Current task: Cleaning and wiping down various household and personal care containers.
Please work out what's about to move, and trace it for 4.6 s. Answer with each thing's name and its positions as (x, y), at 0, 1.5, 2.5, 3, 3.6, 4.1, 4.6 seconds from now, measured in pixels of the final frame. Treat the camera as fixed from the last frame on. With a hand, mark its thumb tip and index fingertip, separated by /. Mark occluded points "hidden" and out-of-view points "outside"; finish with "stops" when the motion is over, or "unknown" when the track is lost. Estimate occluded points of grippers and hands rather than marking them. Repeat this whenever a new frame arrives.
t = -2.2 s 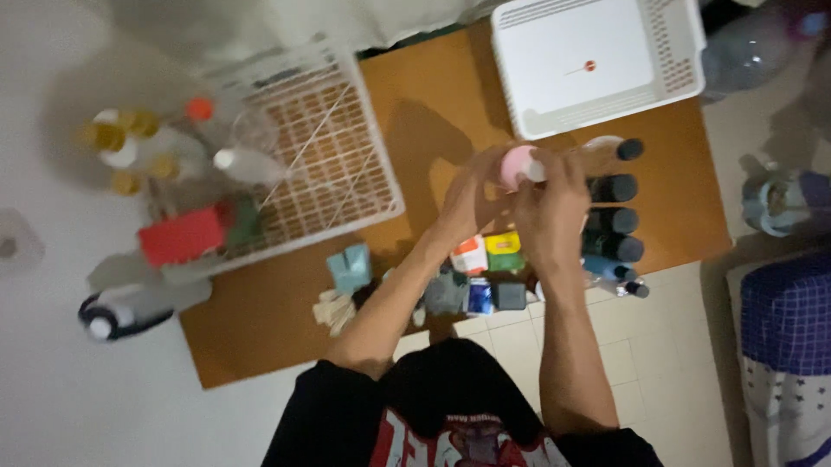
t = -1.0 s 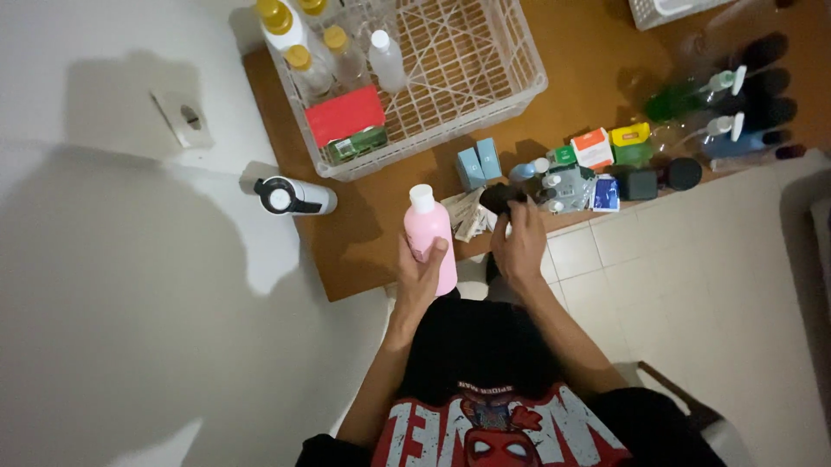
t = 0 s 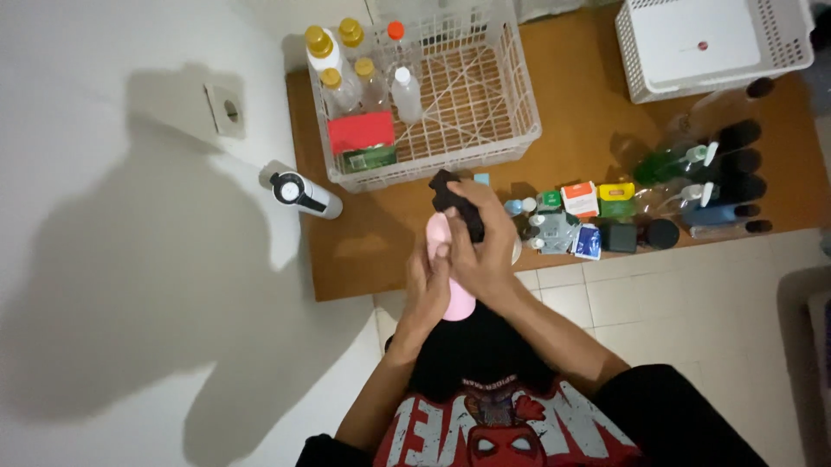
pink bottle with white cap: (447, 259) (459, 258) (457, 269) (440, 242) (426, 222) (386, 214) (460, 271)
dark wiping cloth: (457, 204) (452, 192) (458, 206) (459, 198) (436, 245) (462, 257) (476, 202)
left hand: (444, 245)/(447, 225) (447, 235)/(447, 221) (437, 235)/(463, 232) (428, 230)/(438, 215) (410, 219)/(422, 198) (385, 224)/(354, 203) (440, 233)/(490, 254)
right hand: (449, 212)/(452, 186) (437, 196)/(444, 175) (451, 204)/(462, 159) (465, 194)/(465, 162) (446, 235)/(455, 185) (467, 264)/(466, 232) (480, 190)/(462, 178)

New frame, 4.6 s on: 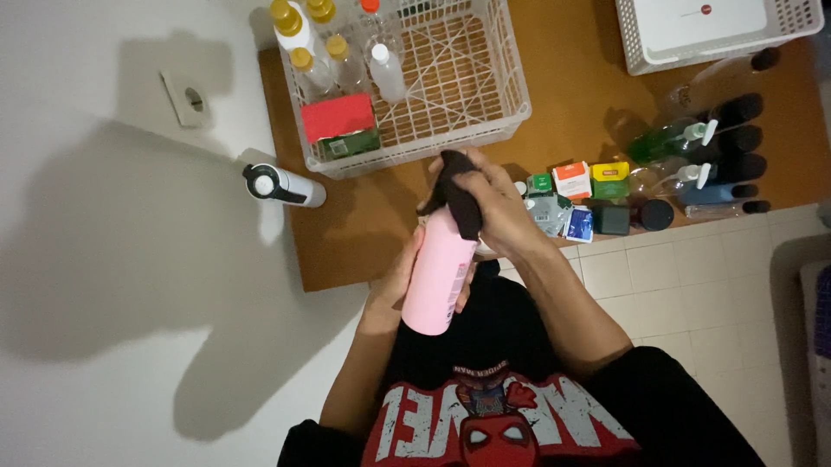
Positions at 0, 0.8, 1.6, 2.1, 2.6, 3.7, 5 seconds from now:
pink bottle with white cap: (440, 266) (374, 225) (437, 285) (369, 215) (393, 242) (414, 200) outside
dark wiping cloth: (456, 191) (436, 250) (457, 229) (388, 277) (440, 258) (497, 209) (485, 214)
left hand: (418, 226)/(471, 246) (358, 247)/(336, 210) (440, 252)/(448, 248) (366, 225)/(365, 203) (390, 266)/(352, 235) (423, 213)/(403, 180) (416, 4)/(406, 6)
right hand: (457, 180)/(438, 167) (449, 243)/(429, 236) (455, 215)/(433, 203) (441, 272)/(413, 245) (448, 261)/(436, 225) (459, 218)/(459, 176) (414, 8)/outside

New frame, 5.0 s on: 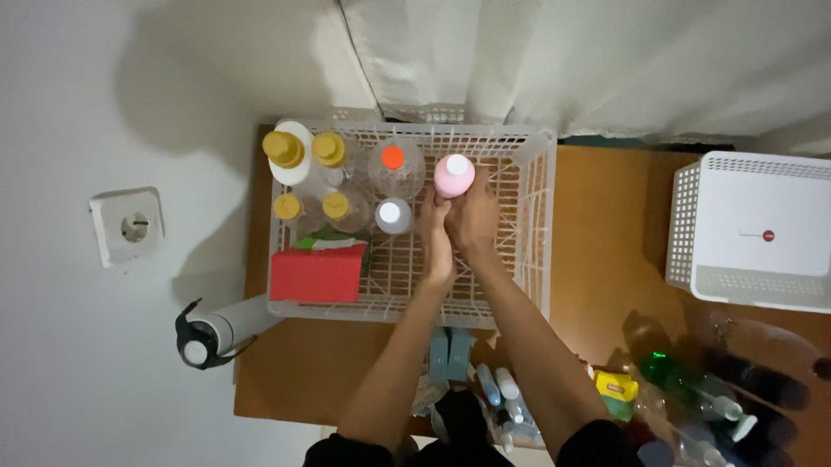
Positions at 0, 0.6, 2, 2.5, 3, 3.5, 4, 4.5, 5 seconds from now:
dark wiping cloth: (460, 413) (460, 413) (460, 413) (460, 413) (460, 413) (464, 416) (469, 419) outside outside
clear bottle with black cap: (769, 348) (769, 348) (769, 348) (769, 355) (751, 358) (586, 450) (351, 455) (362, 435) (361, 429)
left hand: (444, 202)/(435, 181) (445, 199)/(427, 180) (647, 453)/(649, 430) (792, 402)/(800, 365) (797, 422)/(814, 364) outside outside outside/(333, 465) outside
right hand: (443, 190)/(471, 174) (434, 187)/(462, 165) outside outside outside outside outside/(467, 453) outside outside

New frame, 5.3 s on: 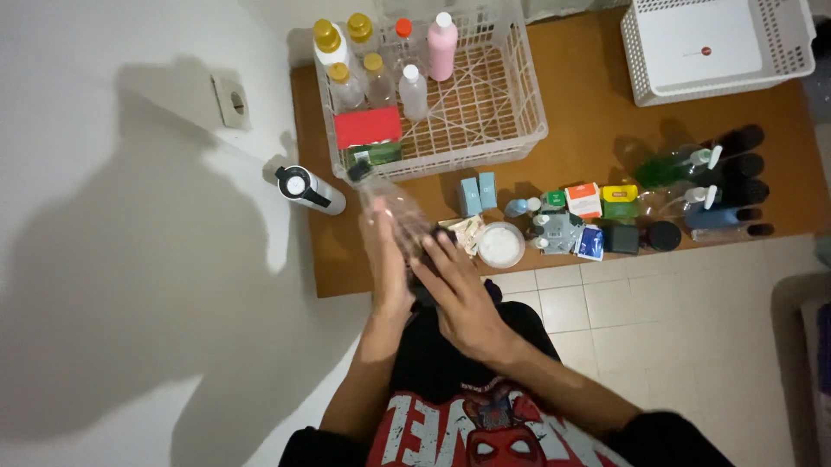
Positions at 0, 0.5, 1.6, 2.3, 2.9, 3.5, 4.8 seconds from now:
dark wiping cloth: (431, 263) (471, 262) (449, 269) (463, 216) (420, 279) (473, 264) (447, 233)
clear bottle with black cap: (395, 218) (395, 234) (435, 241) (451, 287) (379, 227) (404, 241) (429, 245)
left hand: (377, 209)/(386, 200) (411, 232)/(368, 210) (427, 243)/(425, 216) (461, 274)/(449, 240) (358, 228)/(378, 210) (370, 231)/(383, 213) (413, 240)/(417, 227)
right hand: (432, 282)/(412, 255) (468, 269)/(459, 254) (455, 294)/(449, 228) (470, 230)/(473, 168) (430, 291)/(407, 248) (484, 284)/(483, 222) (458, 249)/(460, 200)

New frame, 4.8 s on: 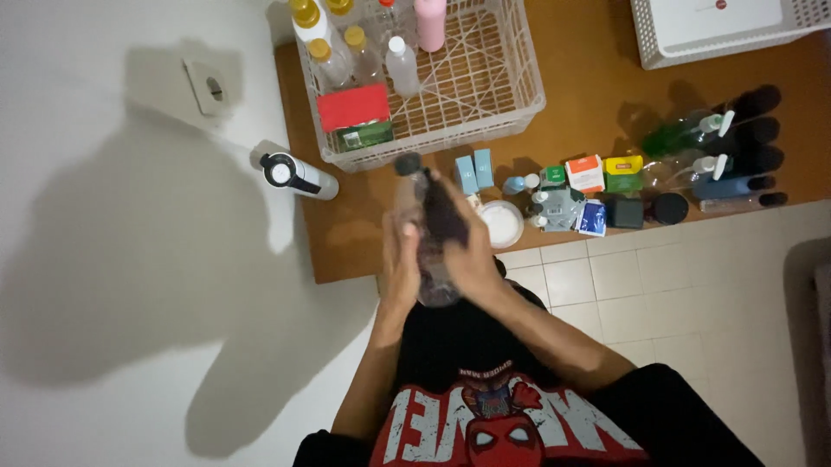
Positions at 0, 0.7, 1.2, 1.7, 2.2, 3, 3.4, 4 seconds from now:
dark wiping cloth: (444, 215) (441, 258) (452, 194) (456, 227) (483, 181) (463, 228) (465, 249) (504, 213)
clear bottle with black cap: (425, 231) (374, 228) (451, 266) (421, 229) (456, 245) (423, 235) (391, 235) (419, 240)
left hand: (408, 226)/(413, 211) (387, 241)/(340, 214) (418, 230)/(466, 240) (405, 229)/(424, 203) (460, 251)/(451, 222) (452, 234)/(436, 213) (386, 224)/(389, 209) (435, 247)/(407, 219)
right hand: (456, 233)/(456, 181) (454, 271)/(452, 235) (449, 214)/(449, 150) (456, 237)/(443, 224) (500, 163)/(471, 165) (473, 229)/(475, 204) (479, 255)/(464, 226) (496, 223)/(511, 199)

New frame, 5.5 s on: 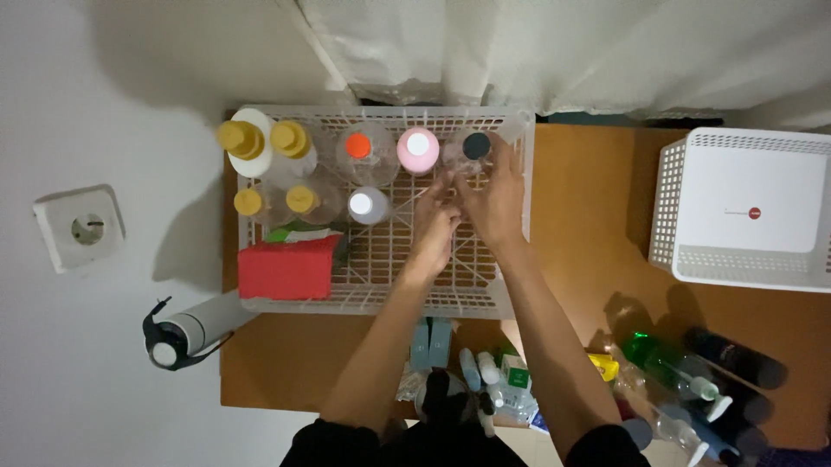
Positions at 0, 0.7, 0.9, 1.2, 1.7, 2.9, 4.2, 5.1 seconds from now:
dark wiping cloth: (443, 396) (443, 396) (443, 396) (443, 396) (443, 396) (377, 378) (361, 383) (348, 370)
round clear tub with white contents: (433, 426) (433, 426) (433, 426) (433, 426) (433, 426) (433, 426) (436, 438) (254, 438)
left hand: (463, 205)/(451, 168) (451, 207)/(437, 175) (434, 269)/(430, 225) (380, 416)/(386, 388) (393, 458)/(399, 434) (374, 414)/(368, 394) (392, 432)/(399, 412) (228, 458)/(246, 423)
right hand: (457, 176)/(489, 132) (474, 191)/(504, 141) (493, 272)/(513, 234) outside outside (436, 465)/(450, 464) outside (328, 400)/(340, 371)

